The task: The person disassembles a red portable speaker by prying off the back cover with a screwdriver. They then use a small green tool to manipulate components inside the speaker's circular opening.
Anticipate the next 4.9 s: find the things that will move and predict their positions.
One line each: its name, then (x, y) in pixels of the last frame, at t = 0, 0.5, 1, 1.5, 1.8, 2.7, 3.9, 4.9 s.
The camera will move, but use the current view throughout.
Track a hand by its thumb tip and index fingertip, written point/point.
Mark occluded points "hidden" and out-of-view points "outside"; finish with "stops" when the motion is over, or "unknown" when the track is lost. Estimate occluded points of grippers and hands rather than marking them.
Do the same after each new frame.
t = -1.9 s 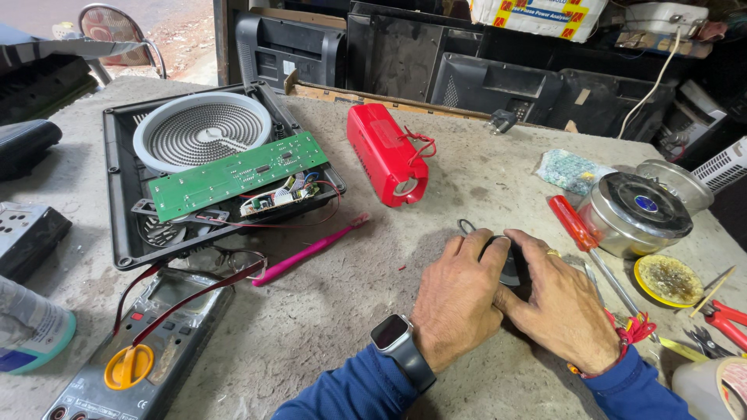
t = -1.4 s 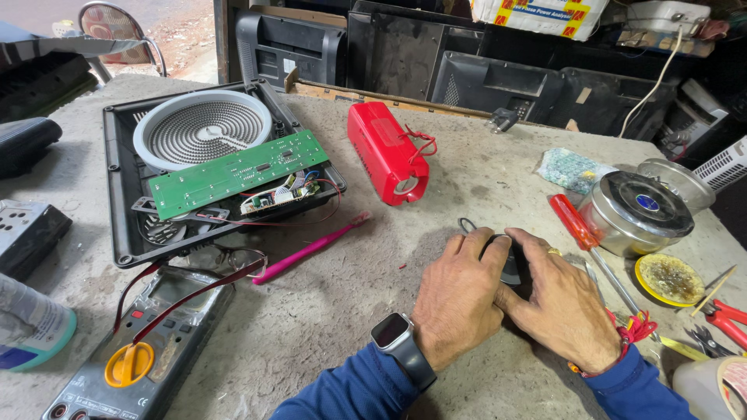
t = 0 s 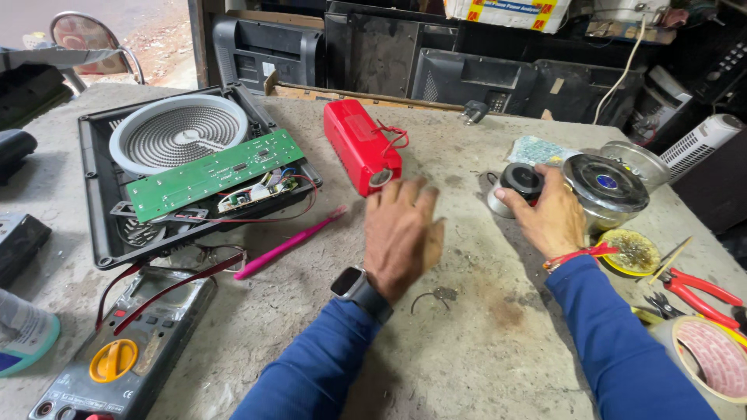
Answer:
red portable speaker: (361, 145) (368, 137) (452, 279) (440, 266) (436, 268) (409, 286) (425, 279) (454, 306)
black speaker grille cover: hidden hidden (455, 281) (442, 262) (440, 249) (383, 254) (424, 284) (462, 334)
slim red pry tool: hidden outside outside outside outside outside hidden (740, 386)
left hand: (440, 225)/(432, 187) (401, 179)/(344, 140) (389, 272)/(399, 239) (386, 283)/(376, 225) (399, 294)/(382, 229) (389, 309)/(362, 212) (387, 317)/(372, 238) (415, 292)/(409, 267)
right hand: (499, 192)/(542, 169) (504, 198)/(559, 164) (495, 228)/(473, 222) (493, 302)/(481, 231) (493, 280)/(484, 226) (381, 278)/(355, 236) outside (685, 373)/(691, 357)

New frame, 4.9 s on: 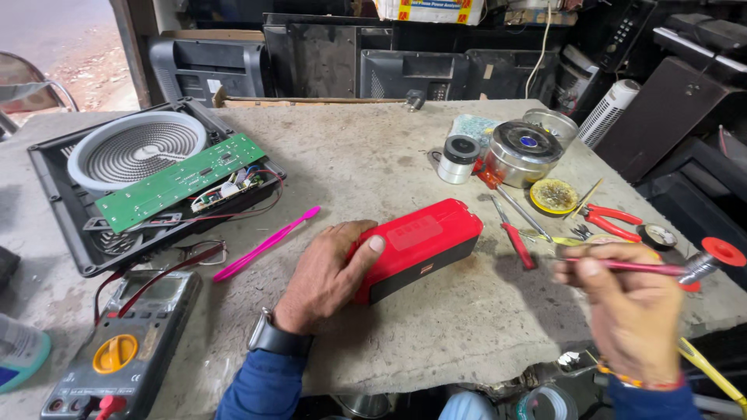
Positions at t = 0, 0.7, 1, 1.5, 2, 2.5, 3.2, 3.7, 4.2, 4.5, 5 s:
red portable speaker: (414, 247) (434, 241) (440, 241) (436, 244) (415, 252) (394, 250) (394, 250) (390, 248) (394, 243) stops
black speaker grille cover: (425, 270) (431, 262) (432, 265) (429, 266) (430, 269) (413, 267) hidden hidden hidden hidden (404, 283)
slim red pry tool: (630, 267) (538, 247) (525, 252) (546, 229) (513, 224) (453, 297) (438, 282) (439, 288) (427, 285) (435, 267) (469, 229)
left hand: (381, 241)/(375, 227) (473, 220)/(460, 195) (474, 222)/(463, 196) (471, 227)/(464, 193) (407, 257)/(401, 210) (368, 331)/(378, 267) (368, 335)/(377, 274) (369, 328)/(370, 266) (365, 329)/(373, 269) (367, 327)/(375, 271) (388, 331)/(380, 261)
right hand: (593, 266)/(596, 254) (505, 245)/(513, 236) (496, 252)/(502, 241) (517, 237)/(517, 233) (503, 242)/(520, 235) (421, 310)/(432, 294) (406, 314)/(409, 302) (411, 307)/(420, 288) (402, 310)/(405, 294) (413, 298)/(418, 286) (445, 242)/(451, 229)

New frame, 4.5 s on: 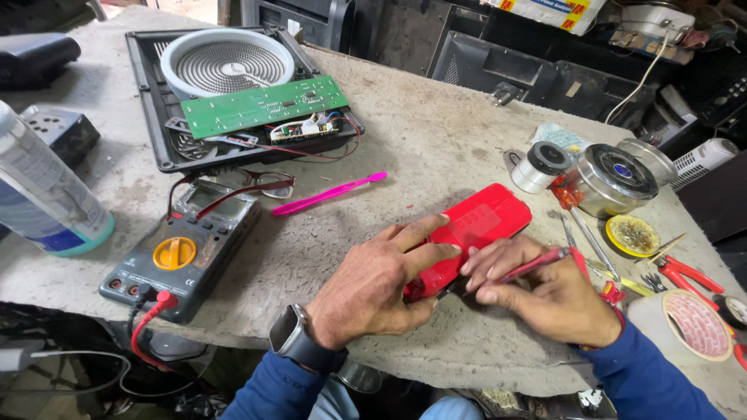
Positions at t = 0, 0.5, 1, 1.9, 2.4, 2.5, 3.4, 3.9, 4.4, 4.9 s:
red portable speaker: (469, 236) (474, 236) (471, 239) (451, 240) (481, 229) (480, 247) (470, 251) (468, 257) (467, 254) (469, 267)
black speaker grille cover: hidden (477, 275) (485, 272) (458, 193) (453, 201) stops
slim red pry tool: (522, 268) (561, 241) (552, 234) (570, 227) (620, 205) (625, 206) (498, 254) (496, 248) (559, 217) hidden
left hand: (424, 307)/(450, 254) (448, 318)/(461, 245) (441, 317)/(468, 285) (430, 181)/(410, 189) (475, 298)/(461, 211) (482, 275)/(457, 221) (445, 333)/(427, 206) (433, 330)/(424, 208) (420, 324)/(388, 217) (406, 310)/(373, 251)
right hand: (482, 293)/(493, 282) (524, 247)/(536, 236) (522, 241)/(526, 234) (557, 234)/(573, 231) (614, 202)/(624, 193) (615, 204)/(655, 178) (487, 272)/(506, 229) (490, 254)/(489, 219) (556, 216)/(568, 179) (574, 261)/(582, 252)

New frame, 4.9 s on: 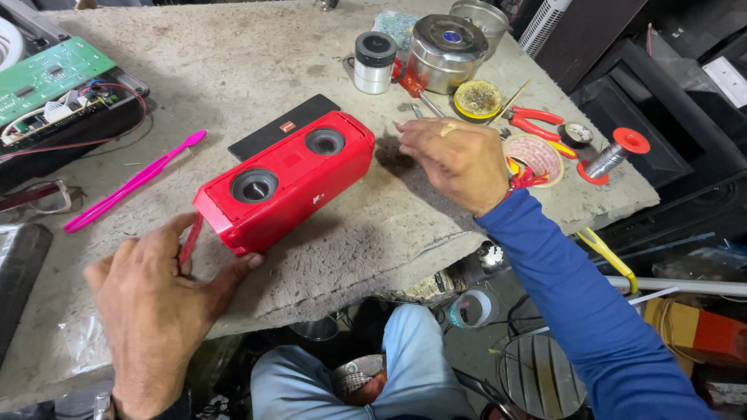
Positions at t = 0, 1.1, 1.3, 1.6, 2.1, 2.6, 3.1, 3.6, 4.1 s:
left hand: (255, 267)/(189, 221) (293, 308)/(267, 299) (273, 267)/(249, 281) (292, 289)/(269, 295) (296, 296)/(278, 300) (296, 305)/(276, 305) (291, 301)/(275, 299) (374, 270)/(371, 274) (363, 259)/(359, 265)
right hand: (404, 152)/(407, 140) outside outside (378, 235)/(379, 231) (385, 206)/(382, 202) (396, 198)/(393, 191) (429, 217)/(425, 207) (466, 265)/(462, 265) (486, 296)/(475, 288)

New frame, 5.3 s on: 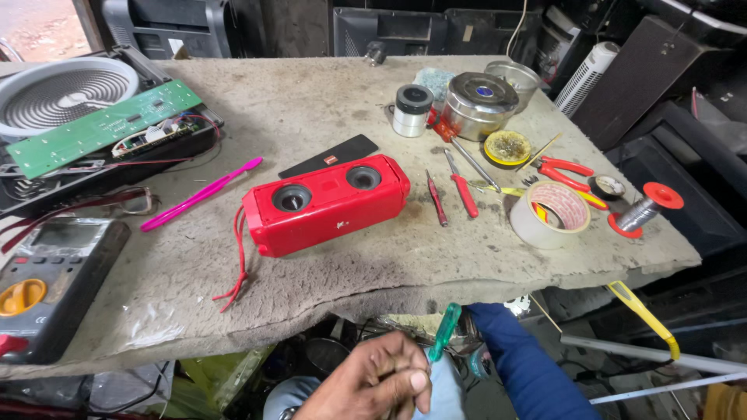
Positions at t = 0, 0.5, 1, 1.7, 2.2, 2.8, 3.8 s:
red portable speaker: (326, 203) (326, 203) (336, 203) (324, 199) (323, 196) (305, 196) (319, 193)
small green screwdriver: (444, 334) (435, 212) (374, 148) (362, 171) (357, 174) (357, 170) (365, 165)
left hand: (422, 378)/(422, 377) (396, 247)/(396, 235) (346, 182)/(351, 175) (319, 166)/(325, 161) (342, 167)/(343, 150) (379, 182)/(336, 112) (373, 187)/(334, 118)
right hand: (457, 284)/(460, 277) (454, 239)/(469, 166) (371, 142)/(366, 121) (357, 159)/(358, 136) (363, 157)/(359, 145) (364, 161)/(361, 144) (366, 173)/(352, 146)

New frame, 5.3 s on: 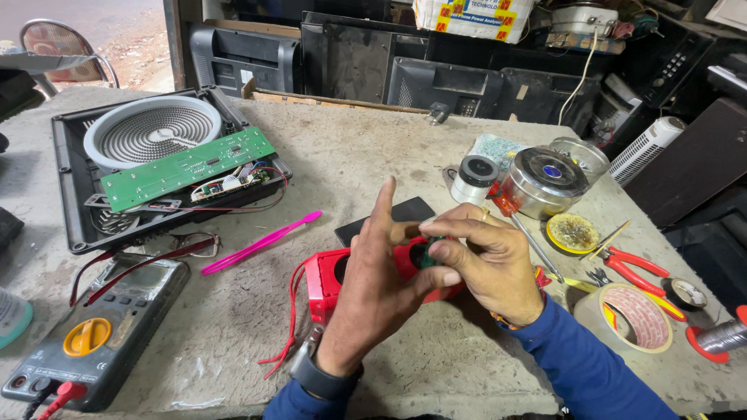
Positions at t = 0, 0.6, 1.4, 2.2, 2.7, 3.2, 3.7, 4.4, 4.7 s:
red portable speaker: (379, 278) (390, 275) (394, 272) (374, 276) stops
small green screwdriver: (425, 253) (453, 233) (473, 252) (474, 241) (477, 242) (475, 246) (476, 239) stops
left hand: (447, 281)/(385, 190) (416, 255)/(375, 174) (435, 250)/(431, 213) (482, 260)/(458, 254) (493, 263)/(468, 201) (499, 276)/(430, 176) (486, 264)/(447, 182) (484, 266)/(461, 194) (479, 259)/(466, 192)
right hand: (431, 248)/(423, 226) (467, 228)/(456, 205) (472, 248)/(476, 223) (484, 248)/(472, 225) (481, 251)/(475, 227) (481, 243)/(476, 219) (486, 243)/(472, 220) stops

